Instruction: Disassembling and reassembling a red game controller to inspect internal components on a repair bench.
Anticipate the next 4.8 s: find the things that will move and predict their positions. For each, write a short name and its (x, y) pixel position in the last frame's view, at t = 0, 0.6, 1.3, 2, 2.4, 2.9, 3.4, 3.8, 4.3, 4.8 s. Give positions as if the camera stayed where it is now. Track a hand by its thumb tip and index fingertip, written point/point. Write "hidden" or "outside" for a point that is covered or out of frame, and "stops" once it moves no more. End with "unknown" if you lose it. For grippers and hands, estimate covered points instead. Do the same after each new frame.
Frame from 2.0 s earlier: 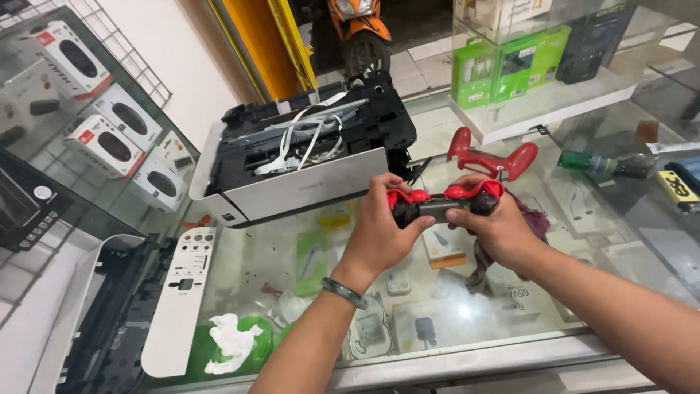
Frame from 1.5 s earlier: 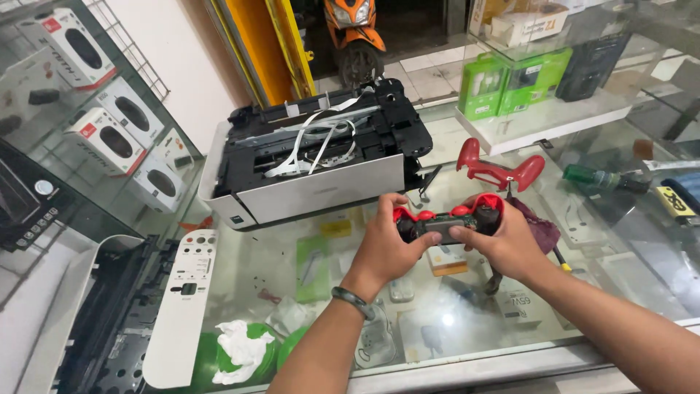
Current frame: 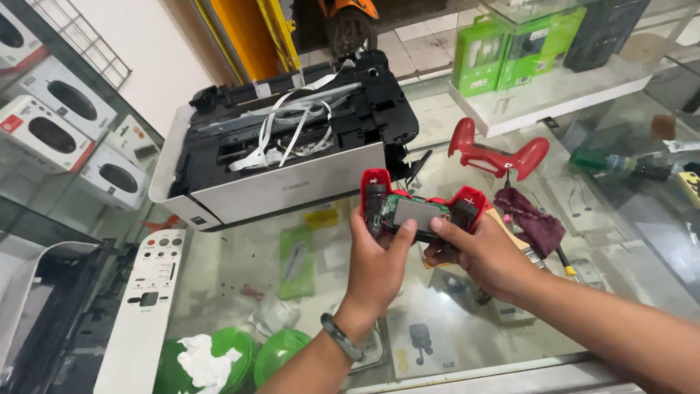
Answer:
red game controller body with circuit board: (421, 213) (424, 230) (424, 240) (419, 239) (420, 240) (423, 239) (424, 253) (425, 246) (411, 235) (391, 226)
left hand: (409, 223)/(371, 204) (418, 229)/(398, 205) (427, 238)/(402, 223) (423, 239)/(403, 223) (424, 242)/(416, 230) (430, 235)/(420, 227) (430, 239)/(426, 240) (429, 233)/(428, 232) (405, 222)/(409, 219) (385, 223)/(389, 215)
right hand: (430, 221)/(427, 219) (440, 237)/(430, 221) (433, 244)/(428, 235) (429, 244)/(425, 232) (430, 247)/(427, 233) (438, 242)/(444, 256) (429, 246)/(440, 266) (431, 241)/(439, 253) (443, 225)/(429, 223) (506, 154)/(504, 143)

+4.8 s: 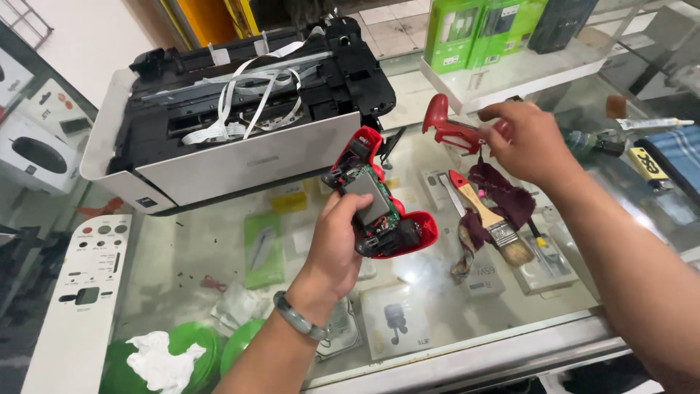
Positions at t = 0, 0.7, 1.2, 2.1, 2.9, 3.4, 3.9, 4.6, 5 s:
red game controller body with circuit board: (374, 201) (377, 201) (375, 200) (379, 202) (381, 202) (381, 202) (353, 187) (382, 204) (388, 205)
red controller back shell: (467, 132) (472, 142) (497, 80) (489, 112) (482, 135) (484, 138) (514, 110) (423, 164) (439, 163)
left hand: (368, 198)/(371, 190) (378, 198)/(372, 158) (368, 192)/(364, 167) (357, 192)/(362, 165) (358, 191)/(365, 165) (354, 193)/(371, 168) (363, 184)/(331, 146) (378, 212)/(372, 172) (375, 210)/(380, 169)
right hand: (484, 129)/(481, 118) (471, 160)/(477, 129) (495, 120)/(508, 81) (534, 133)/(467, 121) (564, 99)/(466, 119) (587, 113)/(454, 121) (635, 104)/(497, 98) (430, 218)/(446, 155) (468, 188)/(444, 162)

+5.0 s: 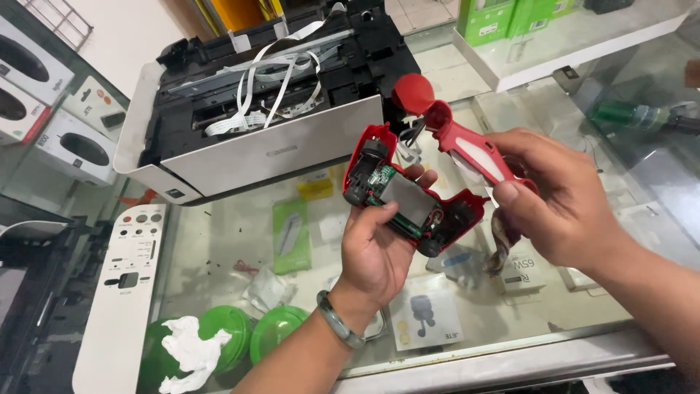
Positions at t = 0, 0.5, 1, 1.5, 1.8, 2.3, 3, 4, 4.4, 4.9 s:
red game controller body with circuit board: (408, 199) (405, 200) (394, 201) (400, 202) (371, 191) (372, 193) (388, 205) (386, 238) (400, 258) (424, 250)
red controller back shell: (465, 153) (467, 148) (441, 168) (504, 120) (467, 159) (481, 234) (516, 280) (504, 212) (510, 206) (487, 249)
left hand: (393, 205)/(400, 160) (410, 213)/(395, 153) (426, 199)/(409, 164) (408, 196)/(377, 149) (376, 184)/(347, 133) (372, 183)/(371, 139) (392, 191)/(395, 154) (396, 231)/(408, 179) (418, 250)/(404, 232) (445, 259)/(417, 235)
right hand: (498, 183)/(472, 152) (504, 195)/(481, 138) (483, 219)/(467, 157) (560, 137)/(500, 94) (477, 175)/(460, 147) (473, 217)/(464, 198) (465, 263)/(454, 281) (486, 163)/(482, 166) (490, 169)/(489, 174) (465, 233)/(452, 226)

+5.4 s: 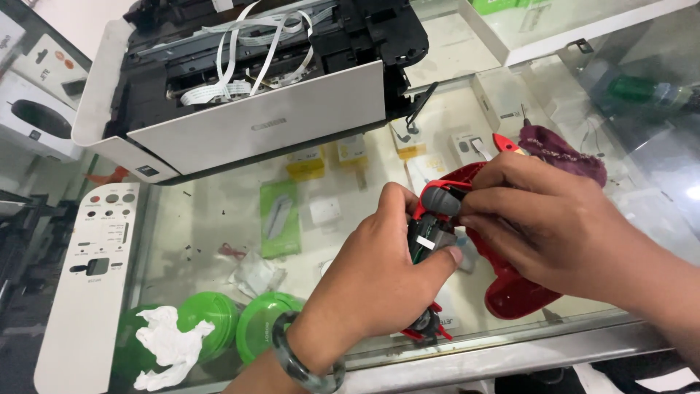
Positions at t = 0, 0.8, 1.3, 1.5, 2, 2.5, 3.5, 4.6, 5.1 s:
red controller back shell: (498, 243) (496, 251) (494, 254) (490, 259) (486, 258) (480, 269) (475, 258) (472, 279) (473, 285)
left hand: (457, 252)/(420, 225) (455, 258)/(417, 238) (451, 258)/(416, 242) (450, 263)/(419, 243) (448, 261)/(416, 241) (447, 262)/(420, 242) (453, 249)/(413, 236) (439, 252)/(407, 239) (444, 249)/(412, 239)
right hand: (471, 219)/(464, 211) (468, 226)/(467, 221) (465, 230)/(463, 223) (468, 233)/(460, 223) (461, 233)/(461, 227) (458, 232)/(462, 230) (466, 218)/(463, 209) (448, 223)/(456, 217) (444, 223)/(451, 218)

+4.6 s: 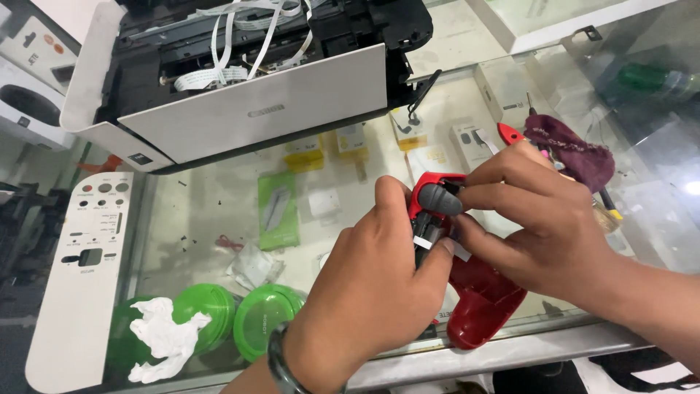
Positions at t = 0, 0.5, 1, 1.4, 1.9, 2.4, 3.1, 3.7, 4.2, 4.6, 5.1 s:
red game controller body with circuit board: (429, 234) (431, 236) (426, 234) (426, 236) (420, 249) (423, 253) (425, 247) (410, 243) (408, 207) (404, 178) (411, 180)
red controller back shell: (476, 268) (476, 275) (475, 276) (475, 275) (460, 288) (456, 287) (453, 284) (448, 264) (464, 224) (466, 176) (540, 136)
left hand: (442, 240)/(409, 228) (447, 238)/(414, 227) (443, 233)/(405, 231) (441, 243)/(403, 234) (435, 250)/(402, 241) (441, 250)/(404, 242) (438, 250)/(408, 238) (432, 222)/(400, 211) (424, 187)/(402, 163) (416, 176)/(382, 160) (431, 187)/(390, 167)
right hand: (452, 210)/(460, 204) (448, 210)/(455, 205) (443, 205)/(452, 205) (447, 213)/(453, 213) (449, 216)/(451, 227) (448, 217)/(459, 232) (442, 218)/(447, 225) (468, 215)/(453, 234) (468, 183)/(447, 165) (480, 155)/(463, 139) (525, 184)/(570, 119)

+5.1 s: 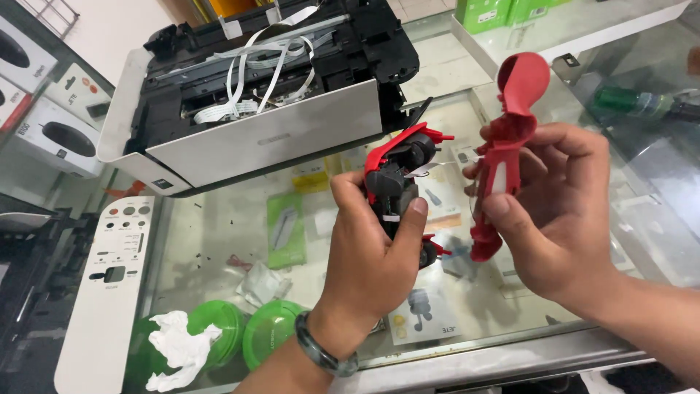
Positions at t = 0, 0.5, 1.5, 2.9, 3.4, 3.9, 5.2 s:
red game controller body with circuit board: (398, 199) (399, 195) (425, 195) (430, 201) (436, 201) (439, 199) (441, 200)
red controller back shell: (503, 159) (449, 194) (465, 167) (458, 178) (462, 179) (465, 176) (458, 175)
left hand: (415, 205)/(380, 189) (413, 199)/(381, 189) (424, 213)/(405, 185) (452, 239)/(410, 182) (439, 235)/(411, 187) (428, 214)/(418, 179) (446, 221)/(371, 146)
right hand: (493, 200)/(528, 144) (450, 240)/(460, 180) (482, 196)/(475, 142) (480, 222)/(469, 167) (481, 218)/(470, 161) (485, 216)/(475, 158) (443, 265)/(446, 153)

